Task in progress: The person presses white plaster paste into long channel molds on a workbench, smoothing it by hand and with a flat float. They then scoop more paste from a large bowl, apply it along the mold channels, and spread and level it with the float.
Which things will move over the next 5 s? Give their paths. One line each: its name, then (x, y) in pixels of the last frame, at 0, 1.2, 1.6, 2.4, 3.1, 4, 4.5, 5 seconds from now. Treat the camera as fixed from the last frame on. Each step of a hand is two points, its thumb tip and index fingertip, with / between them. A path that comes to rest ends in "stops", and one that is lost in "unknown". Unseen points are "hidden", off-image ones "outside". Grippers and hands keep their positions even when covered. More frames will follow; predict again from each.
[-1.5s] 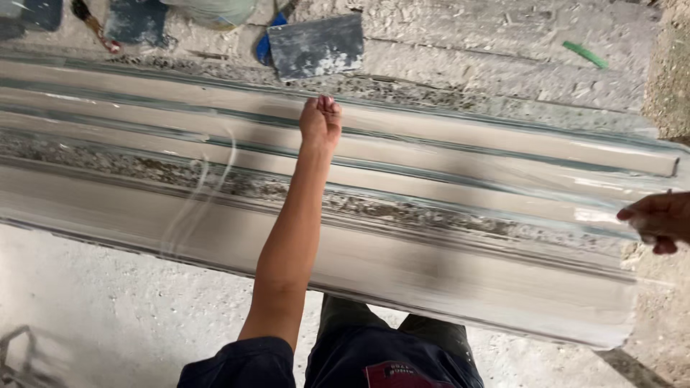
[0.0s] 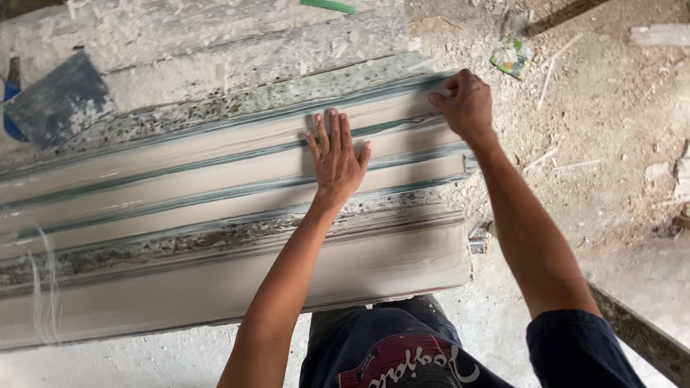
white fiber strand bundle: (336, 121) (314, 133) (308, 129) (308, 129) (308, 129) hidden hidden hidden
white fiber strand bundle: (53, 282) (53, 282) (53, 282) (53, 282) (53, 282) (71, 267) (69, 263) (189, 221)
left hand: (370, 144)/(342, 115) (429, 124)/(429, 99) (449, 114)/(461, 112) (428, 133)/(438, 108) (307, 166)/(291, 135) (102, 248)/(91, 253) (55, 205)/(63, 220) (55, 174)/(71, 181)
right hand: (429, 97)/(449, 88) (437, 140)/(460, 113) (469, 126)/(482, 109) (441, 122)/(458, 90) (377, 144)/(397, 107) (131, 241)/(137, 215) (124, 236)/(126, 249) (388, 223)/(409, 230)

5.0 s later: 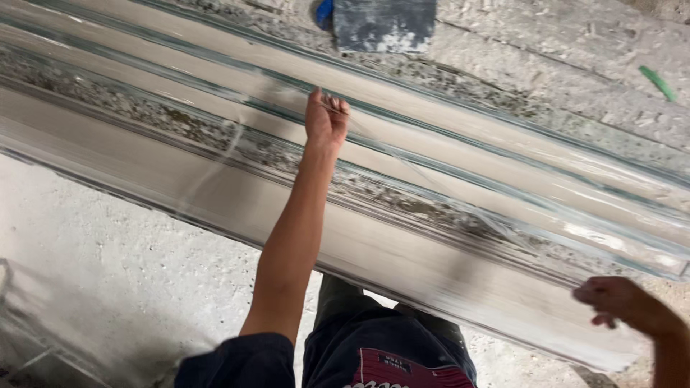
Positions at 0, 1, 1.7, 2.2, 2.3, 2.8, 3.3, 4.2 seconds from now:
white fiber strand bundle: (442, 194) (532, 197) (525, 200) (506, 198) (506, 197) (487, 185) stops
left hand: (314, 78)/(325, 93) (497, 217)/(489, 193) (583, 245)/(581, 211) (615, 257)/(625, 227) (620, 258)/(631, 230) (641, 244)/(667, 240) (624, 254)/(646, 238) (473, 203)/(480, 174)
right hand: (571, 288)/(580, 303) (641, 226)/(637, 235) (660, 260)/(676, 265) (657, 275)/(671, 262) (646, 272)/(670, 264) (665, 261)/(672, 241) (644, 258)/(663, 246) (492, 211)/(519, 191)

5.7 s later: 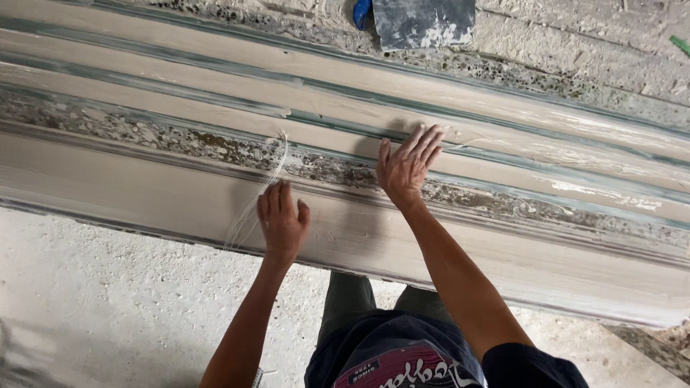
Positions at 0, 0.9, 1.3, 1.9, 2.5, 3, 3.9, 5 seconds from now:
left hand: (299, 200)/(287, 182) (322, 206)/(312, 187) (338, 205)/(330, 184) (392, 205)/(391, 187) (474, 195)/(478, 178) (483, 206)/(487, 189) (466, 214)/(469, 199) (420, 158)/(415, 124)
right hand: (387, 140)/(424, 125) (476, 167)/(496, 145) (480, 184)/(499, 157) (614, 190)/(642, 183) (662, 191)/(661, 189) (671, 186)/(676, 186) (662, 186)/(668, 165) (439, 174)/(462, 150)

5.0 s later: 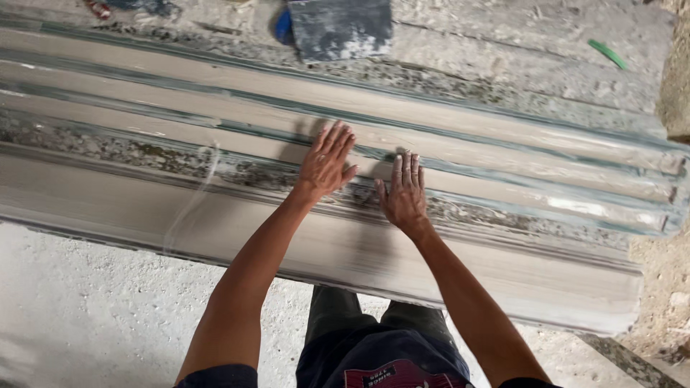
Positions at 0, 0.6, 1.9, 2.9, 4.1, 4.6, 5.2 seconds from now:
white fiber strand bundle: (197, 197) (197, 197) (206, 194) (330, 190) (503, 207) (497, 201) (505, 215)
left hand: (358, 165)/(352, 133) (263, 176)/(250, 160) (235, 186)/(206, 166) (234, 112)/(239, 126) (430, 210)/(420, 195) (485, 221)/(472, 189) (572, 248)/(568, 215)
right hand: (378, 181)/(400, 156) (318, 155)/(336, 128) (368, 162)/(382, 139) (420, 244)/(439, 255) (594, 201)/(590, 201) (596, 217)/(619, 217) (626, 230)/(642, 233)

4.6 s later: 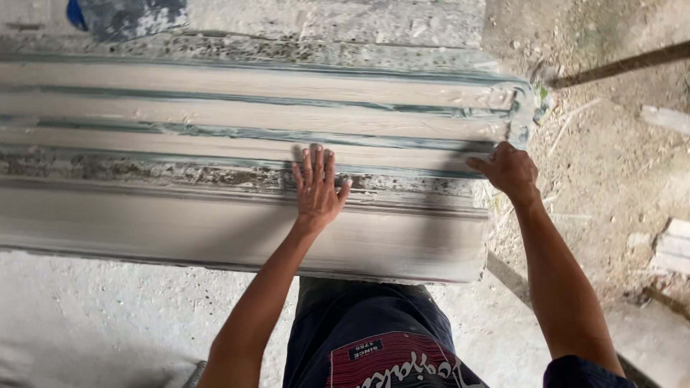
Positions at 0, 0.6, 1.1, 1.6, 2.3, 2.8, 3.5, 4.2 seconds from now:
white fiber strand bundle: (361, 158) (368, 172) (376, 168) (341, 166) (339, 165) (340, 162) (340, 162) hidden
left hand: (348, 180)/(329, 150) (440, 197)/(433, 163) (491, 188)/(491, 177) (479, 170)/(477, 163) (424, 188)/(432, 181) (404, 201)/(415, 182) (350, 192)/(346, 160) (246, 162)/(224, 133)
right hand: (468, 161)/(495, 159) (498, 171)/(517, 172) (518, 180)/(512, 186) (470, 177)/(465, 175) (452, 186)/(472, 168) (467, 178)/(487, 157) (384, 194)/(402, 168) (281, 122)/(310, 94)

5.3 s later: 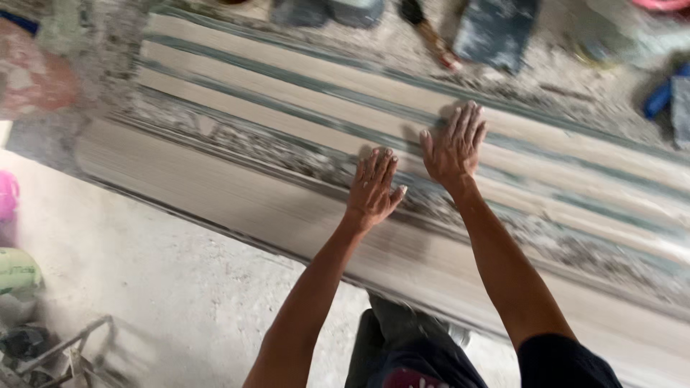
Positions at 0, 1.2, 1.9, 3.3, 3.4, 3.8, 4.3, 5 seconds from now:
left hand: (404, 192)/(394, 162) (131, 176)/(124, 148) (110, 179)/(99, 149) outside outside outside outside outside
right hand: (427, 139)/(461, 114) (174, 86)/(203, 65) (197, 122)/(221, 103) (105, 144)/(125, 133) (101, 144)/(121, 133) (101, 150)/(124, 144) (81, 148)/(100, 142) (82, 151)/(100, 144)

